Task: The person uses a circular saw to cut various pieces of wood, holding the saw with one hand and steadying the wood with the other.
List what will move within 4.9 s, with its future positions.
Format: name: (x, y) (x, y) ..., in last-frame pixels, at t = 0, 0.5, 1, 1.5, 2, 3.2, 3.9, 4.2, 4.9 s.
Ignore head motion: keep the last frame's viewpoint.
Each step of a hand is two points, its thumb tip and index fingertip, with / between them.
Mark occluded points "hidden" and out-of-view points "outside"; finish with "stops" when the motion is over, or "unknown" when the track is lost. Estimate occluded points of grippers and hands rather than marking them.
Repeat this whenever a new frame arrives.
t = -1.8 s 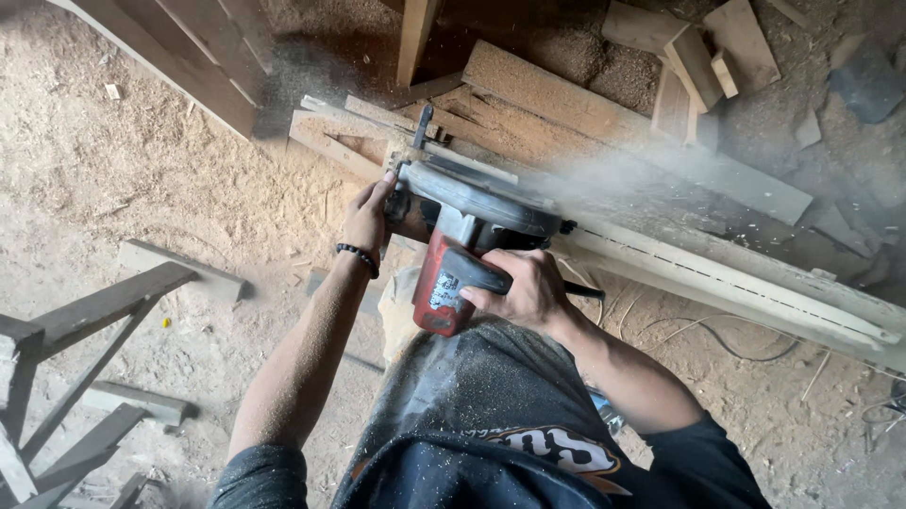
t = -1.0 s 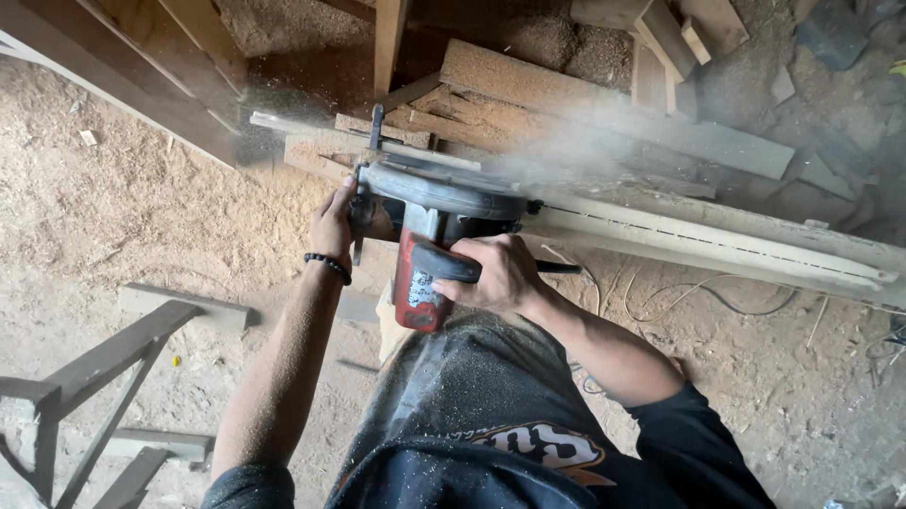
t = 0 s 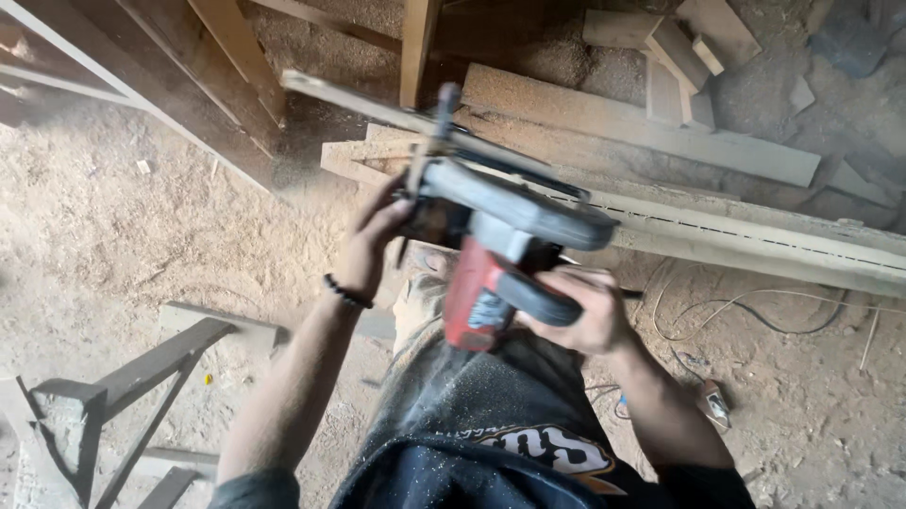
red and grey circular saw: (498, 240) (755, 365) (845, 421) (871, 415) (812, 428) outside outside outside outside
long pale wooden plank: (651, 222) (688, 223) (693, 226) (791, 262) (763, 263) (818, 311) (793, 247) (780, 244) (791, 260)
left hand: (410, 200)/(406, 171) (525, 219)/(546, 171) (527, 210)/(526, 162) (599, 270)/(587, 232) (615, 320)/(577, 320) (791, 314)/(722, 292) (776, 272)/(788, 232) (832, 262)/(850, 238) (783, 273)/(791, 231)
right hand: (519, 314)/(529, 284) (742, 416)/(757, 435) (832, 456)/(845, 454) (861, 441)/(862, 460) (806, 460)/(805, 478) outside outside outside outside

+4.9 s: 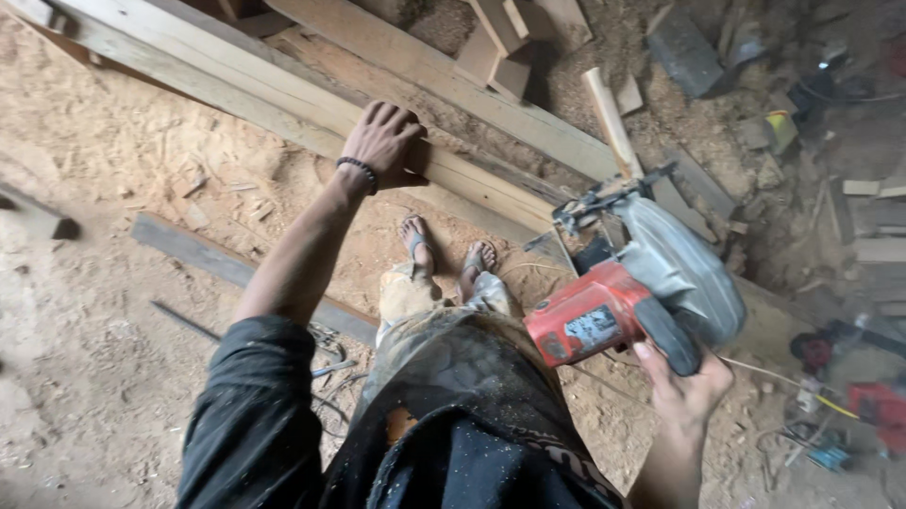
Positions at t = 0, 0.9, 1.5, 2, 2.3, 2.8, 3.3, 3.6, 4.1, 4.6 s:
red and grey circular saw: (644, 286) (646, 298) (624, 292) (602, 282) (594, 278) (573, 270) (555, 264) (544, 261) (527, 256) (510, 254)
long pale wooden plank: (354, 130) (329, 124) stops
left hand: (425, 188)/(425, 133) (593, 240)/(571, 250) (574, 230)/(551, 239) (554, 221)/(536, 231) (545, 217)/(526, 226) (529, 210)/(513, 219) (512, 204)/(498, 213) (494, 203)/(482, 212) (482, 195)/(472, 203) (466, 187)/(454, 196)
right hand: (646, 343)/(658, 339) (674, 350)/(673, 330) (644, 339)/(651, 326) (617, 330)/(626, 315) (608, 324)/(618, 311) (587, 318)/(596, 306) (566, 315)/(578, 301) (554, 312)/(567, 299) (535, 305)/(550, 293) (514, 300)/(532, 290)

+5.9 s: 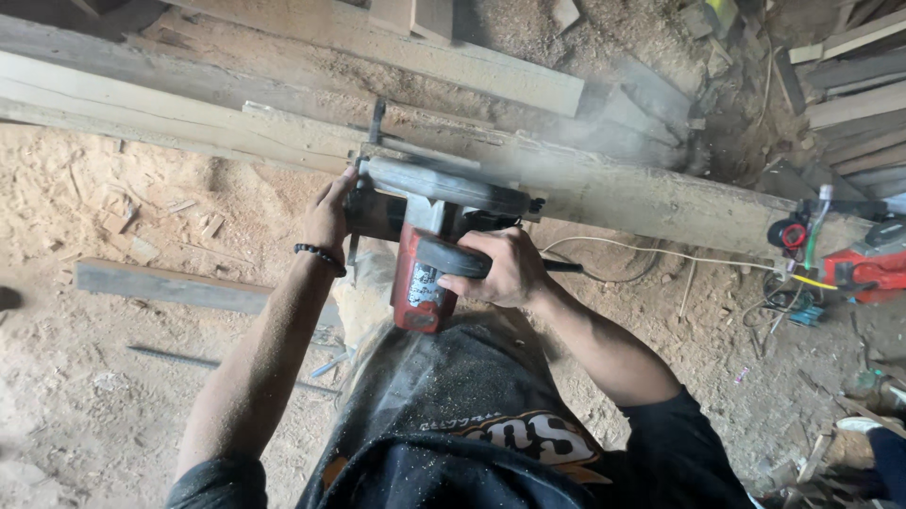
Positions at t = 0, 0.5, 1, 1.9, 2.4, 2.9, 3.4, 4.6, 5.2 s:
red and grey circular saw: (433, 226) (413, 226) (389, 218) (350, 212) (323, 209) (304, 205) (279, 202) (226, 192) (205, 184)
left hand: (366, 158)/(359, 166) (339, 157)/(339, 169) (322, 163)/(327, 173) (278, 153)/(286, 162) (253, 146)/(264, 157) (228, 146)/(240, 155) (202, 138)/(218, 150) (156, 130)/(173, 145) (134, 120)/(160, 138)
right hand: (444, 280)/(462, 261) (421, 278)/(440, 259) (393, 279)/(415, 258) (346, 272)/(369, 250) (318, 272)/(345, 248) (286, 265)/(316, 242) (259, 261)/(291, 237) (197, 250)/(234, 226) (176, 242)/(208, 219)

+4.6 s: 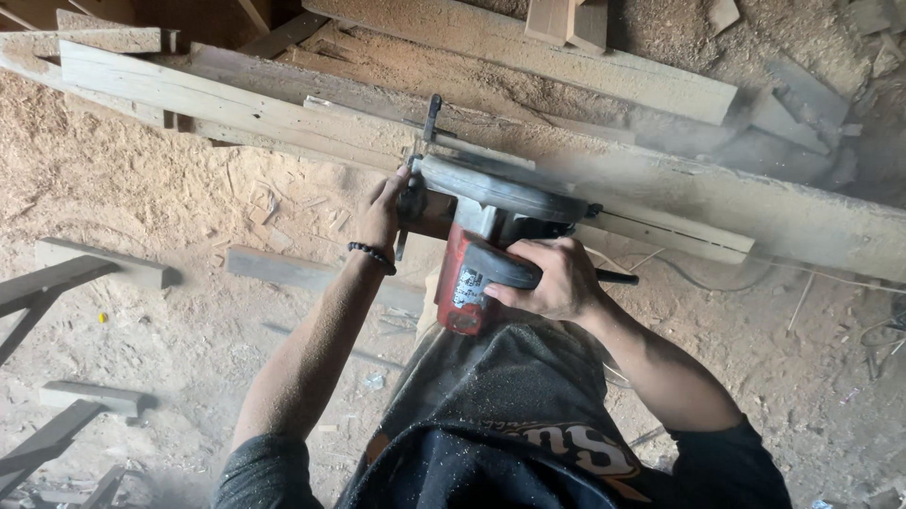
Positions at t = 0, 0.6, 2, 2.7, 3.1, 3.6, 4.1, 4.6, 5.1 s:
red and grey circular saw: (481, 229) (466, 222) (412, 210) (390, 202) (376, 198) (360, 194) (334, 187) (312, 183) (295, 177)
left hand: (411, 168)/(411, 177) (397, 160)/(400, 171) (353, 145)/(359, 155) (325, 141)/(334, 151) (316, 138)/(325, 148) (295, 134)/(306, 145) (268, 127)/(284, 139) (249, 121)/(268, 136) (234, 118)/(253, 133)
right hand: (487, 290)/(508, 267) (470, 283)/(489, 260) (410, 270)/(431, 249) (383, 261)/(405, 241) (366, 258)/(387, 237) (346, 253)/(366, 232) (313, 245)/(338, 226) (289, 242)/(316, 221) (262, 236)/(293, 215)

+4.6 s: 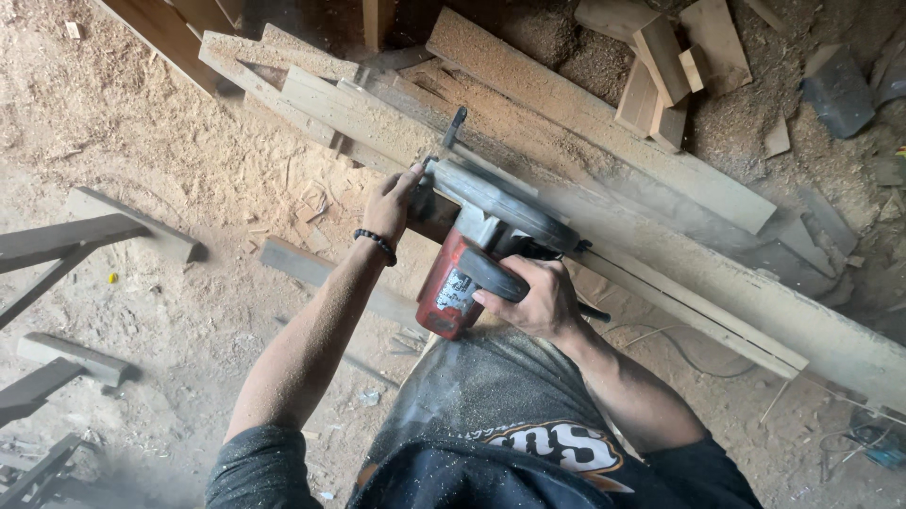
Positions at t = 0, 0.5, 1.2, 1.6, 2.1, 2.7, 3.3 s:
red and grey circular saw: (481, 238) (466, 229) (439, 215) (428, 209) (409, 200) (393, 192) (369, 178)
left hand: (428, 166)/(424, 176) (411, 159)/(410, 170) (393, 141)/(392, 153) (385, 131)/(384, 144) (366, 122)/(365, 134) (340, 120)/(344, 136) (320, 107)/(327, 124)
right hand: (476, 294)/(496, 278) (457, 286)/(480, 270) (431, 272)/(454, 256) (419, 264)/(442, 249) (397, 256)/(420, 241) (372, 244)/(400, 230) (344, 231)/(374, 215)

